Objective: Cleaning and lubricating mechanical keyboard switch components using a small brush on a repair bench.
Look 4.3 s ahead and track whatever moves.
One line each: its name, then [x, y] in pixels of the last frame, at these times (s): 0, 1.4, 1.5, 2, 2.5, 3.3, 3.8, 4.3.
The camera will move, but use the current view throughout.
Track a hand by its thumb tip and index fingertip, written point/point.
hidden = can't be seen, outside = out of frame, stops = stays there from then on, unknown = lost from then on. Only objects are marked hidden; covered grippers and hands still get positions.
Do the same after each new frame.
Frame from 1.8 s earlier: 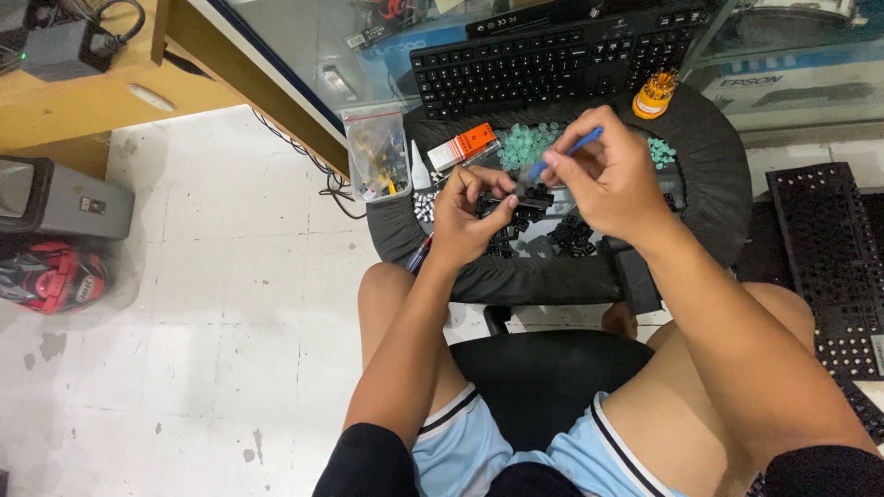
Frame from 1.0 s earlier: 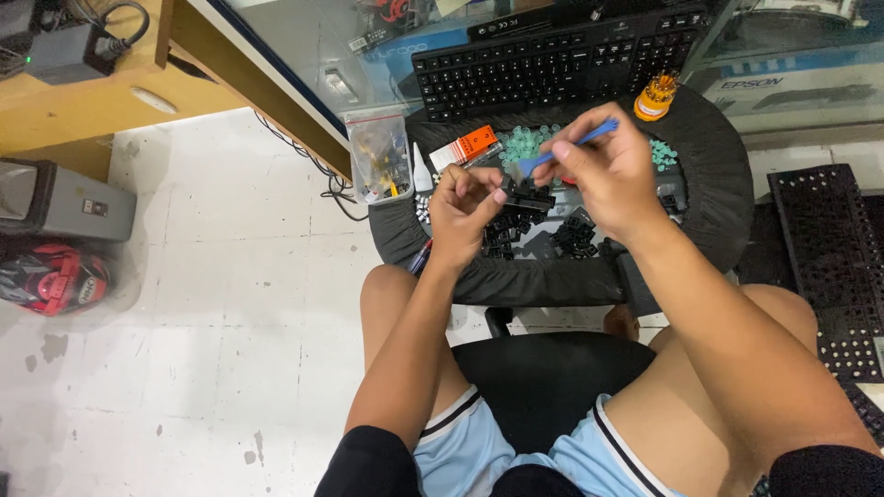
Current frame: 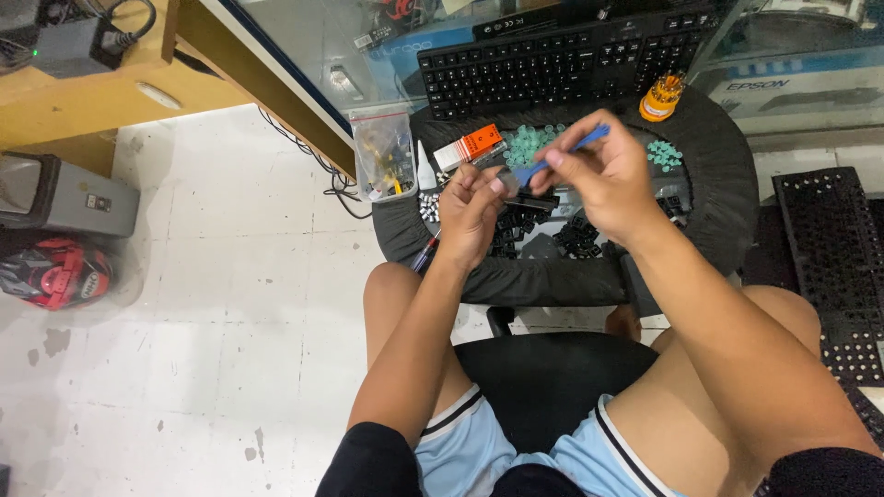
small blue brush: [555, 157] [600, 149] [621, 143] [650, 154] [621, 143] [620, 144] [547, 163] [542, 154]
black keycap: [503, 181] [534, 193] [556, 215] [587, 241] hidden hidden hidden hidden
black keycap: hidden hidden hidden hidden hidden [515, 224] [511, 194] [507, 169]
left hand: [500, 184]/[471, 185] [535, 198]/[504, 187] [549, 224]/[540, 199] [579, 249]/[581, 231] [512, 239]/[517, 215] [518, 236]/[508, 214] [517, 200]/[507, 179] [508, 177]/[506, 152]
right hand: [550, 157]/[561, 148] [594, 148]/[596, 144] [610, 141]/[616, 142] [636, 149]/[644, 151] [610, 140]/[616, 142] [610, 141]/[618, 142] [536, 165]/[542, 156] [536, 149]/[544, 147]

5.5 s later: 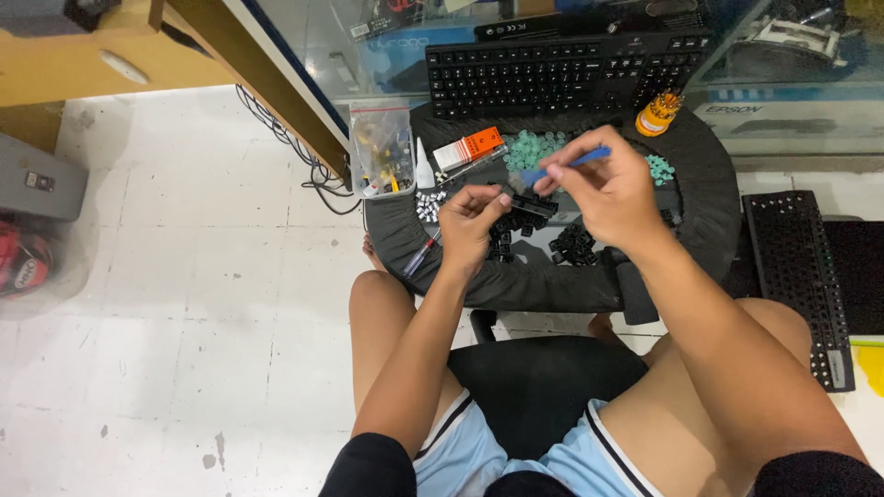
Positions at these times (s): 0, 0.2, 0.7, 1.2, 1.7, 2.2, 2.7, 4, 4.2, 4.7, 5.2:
small blue brush: [561, 166] [562, 165] [565, 165] [566, 166] [548, 177] [556, 189] [571, 168] [634, 155] [645, 154] [637, 147] [623, 152]
black keycap: [506, 192] [503, 191] [518, 206] [511, 207] [492, 196] [520, 217] [517, 213] [579, 236] [580, 240] hidden hidden
left hand: [508, 197]/[499, 190] [503, 197]/[495, 187] [523, 211]/[515, 206] [515, 212]/[505, 208] [493, 203]/[489, 203] [523, 225]/[513, 218] [519, 221]/[511, 216] [575, 243]/[578, 231] [573, 247]/[578, 235] [520, 240]/[518, 224] [532, 233]/[532, 223]
right hand: [549, 168]/[557, 163] [557, 164]/[560, 161] [558, 169]/[560, 158] [558, 171]/[565, 160] [542, 179]/[549, 172] [545, 190]/[548, 181] [559, 171]/[563, 163] [623, 152]/[635, 145] [631, 150]/[647, 144] [629, 139]/[642, 136] [612, 148]/[624, 144]

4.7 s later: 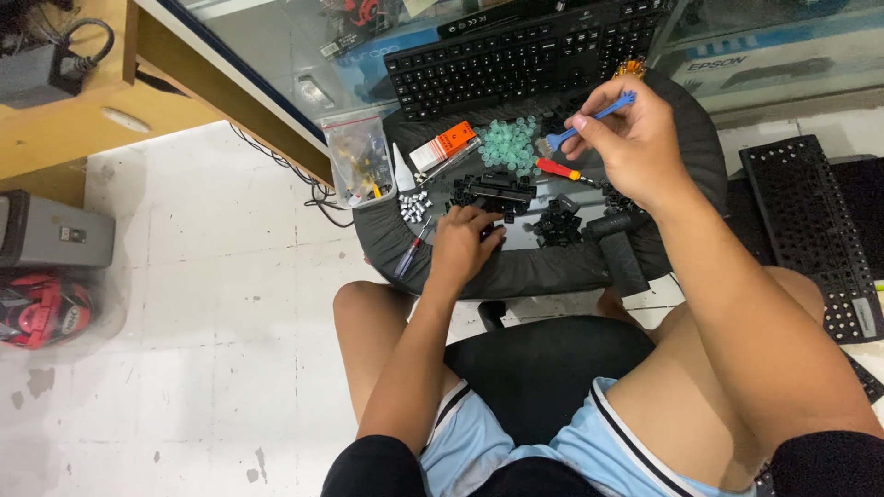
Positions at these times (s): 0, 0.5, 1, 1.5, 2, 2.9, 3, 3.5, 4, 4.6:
small blue brush: [584, 124] [574, 131] [497, 175] [512, 150] [513, 162] [498, 171] [504, 172] [508, 159] [496, 177] [506, 176]
black keycap: hidden hidden [470, 189] [475, 191] [478, 193] [478, 191] [477, 191] [480, 198] [466, 203] [482, 213]
left hand: [502, 231]/[499, 215] [513, 223]/[512, 213] [465, 190]/[466, 184] [477, 193]/[470, 186] [482, 195]/[472, 190] [481, 192]/[471, 188] [478, 195]/[467, 192] [482, 201]/[473, 198] [467, 206]/[461, 204] [485, 213]/[477, 209]
right hand: [575, 118]/[586, 113] [562, 129]/[573, 124] [490, 177]/[499, 163] [505, 150]/[511, 147] [510, 164]/[511, 158] [496, 174]/[497, 170] [502, 173]/[504, 167] [505, 162]/[509, 157] [492, 178]/[498, 166] [501, 179]/[504, 169]

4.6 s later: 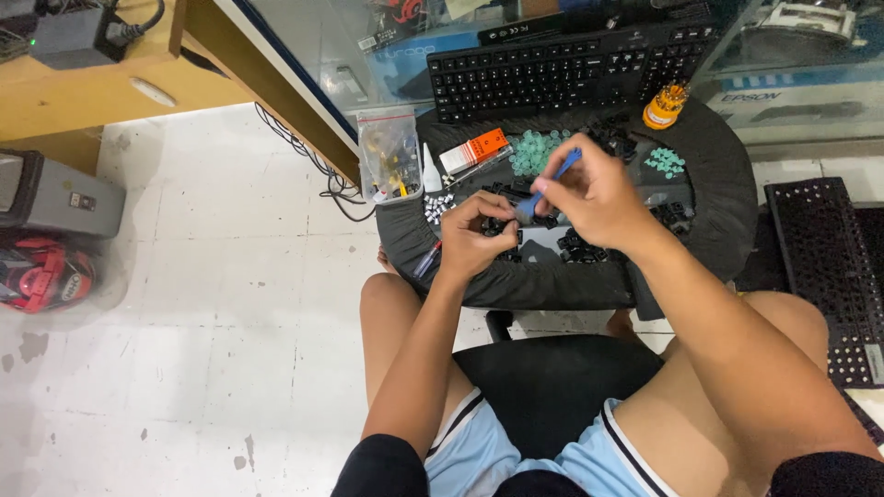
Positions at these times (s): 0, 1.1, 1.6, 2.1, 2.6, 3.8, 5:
small blue brush: [547, 185] [545, 183] [548, 170] [544, 180] [536, 182] [649, 148] [632, 140]
black keycap: [515, 220] [506, 218] [501, 211] [498, 207] [494, 207] [593, 238] hidden
left hand: [518, 221]/[511, 216] [511, 217]/[501, 214] [506, 215]/[495, 211] [499, 209]/[486, 209] [496, 211]/[490, 210] [587, 247]/[596, 234] [523, 255]/[522, 253]
right hand: [541, 188]/[547, 178] [537, 181]/[549, 172] [539, 161]/[552, 158] [534, 177]/[548, 172] [529, 176]/[542, 173] [635, 140]/[657, 139] [617, 131]/[640, 130]

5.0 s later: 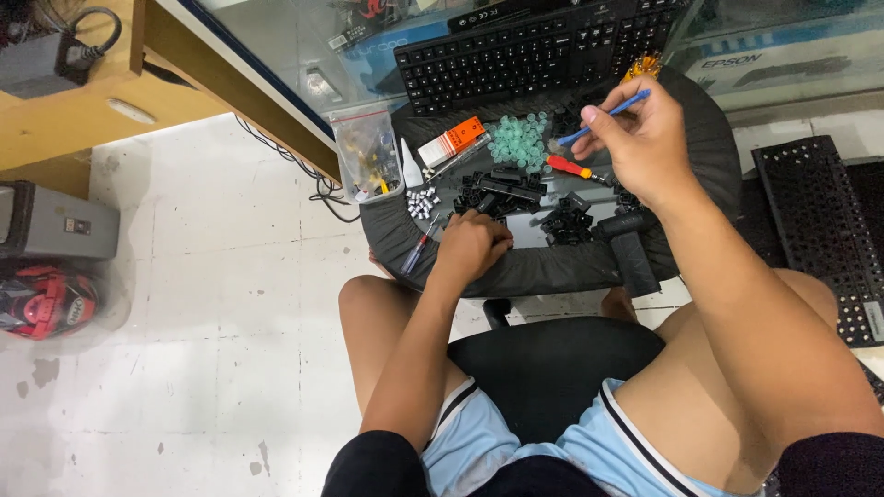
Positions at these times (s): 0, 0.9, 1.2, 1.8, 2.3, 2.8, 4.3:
small blue brush: [599, 119] [604, 122] [604, 120] [550, 152] [506, 190] [501, 186] [505, 177]
left hand: [508, 242]/[508, 240] [522, 247]/[521, 236] [517, 241]/[520, 237] [480, 194]/[479, 183] [474, 193]/[471, 185] [476, 195]/[469, 184] [480, 206]/[445, 209]
right hand: [584, 111]/[606, 109] [588, 112]/[610, 109] [590, 111]/[613, 108] [535, 156]/[548, 139] [503, 193]/[506, 187] [492, 186]/[502, 186] [491, 178]/[508, 173]

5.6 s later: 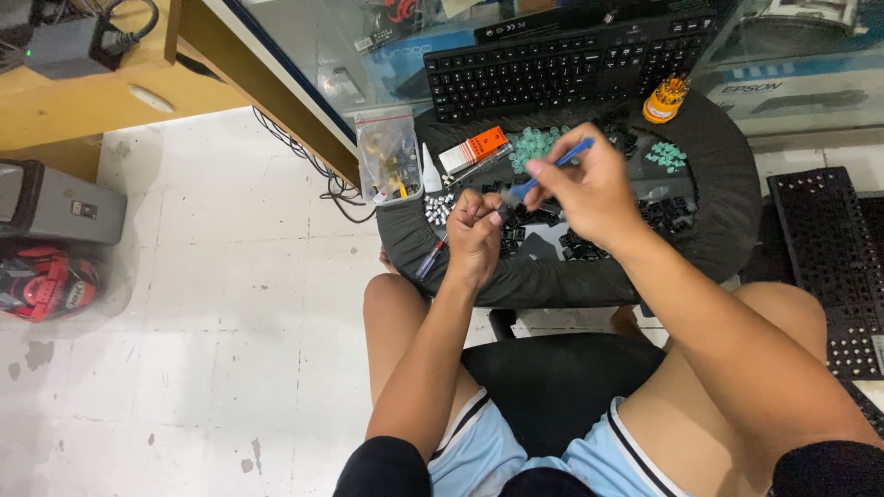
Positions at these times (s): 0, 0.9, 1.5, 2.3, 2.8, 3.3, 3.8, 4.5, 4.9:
small blue brush: [547, 170] [534, 181] [531, 184] [532, 182] [613, 132] [680, 133] [657, 123] [588, 157] [548, 189]
black keycap: [500, 210] [486, 204] [481, 201] [480, 198] [536, 214] [593, 234] hidden hidden hidden
left hand: [503, 212]/[472, 213] [483, 207]/[472, 216] [482, 206]/[476, 216] [477, 202]/[468, 214] [532, 217]/[511, 217] [592, 243]/[587, 225] [517, 239]/[513, 230] [500, 215]/[502, 210] [505, 210]/[501, 199]
right hand: [530, 166]/[547, 159] [518, 177]/[535, 176] [517, 180]/[535, 181] [516, 174]/[534, 180] [598, 118]/[621, 126] [662, 118]/[691, 128] [638, 108]/[670, 116] [567, 154]/[586, 144] [531, 187]/[546, 182]

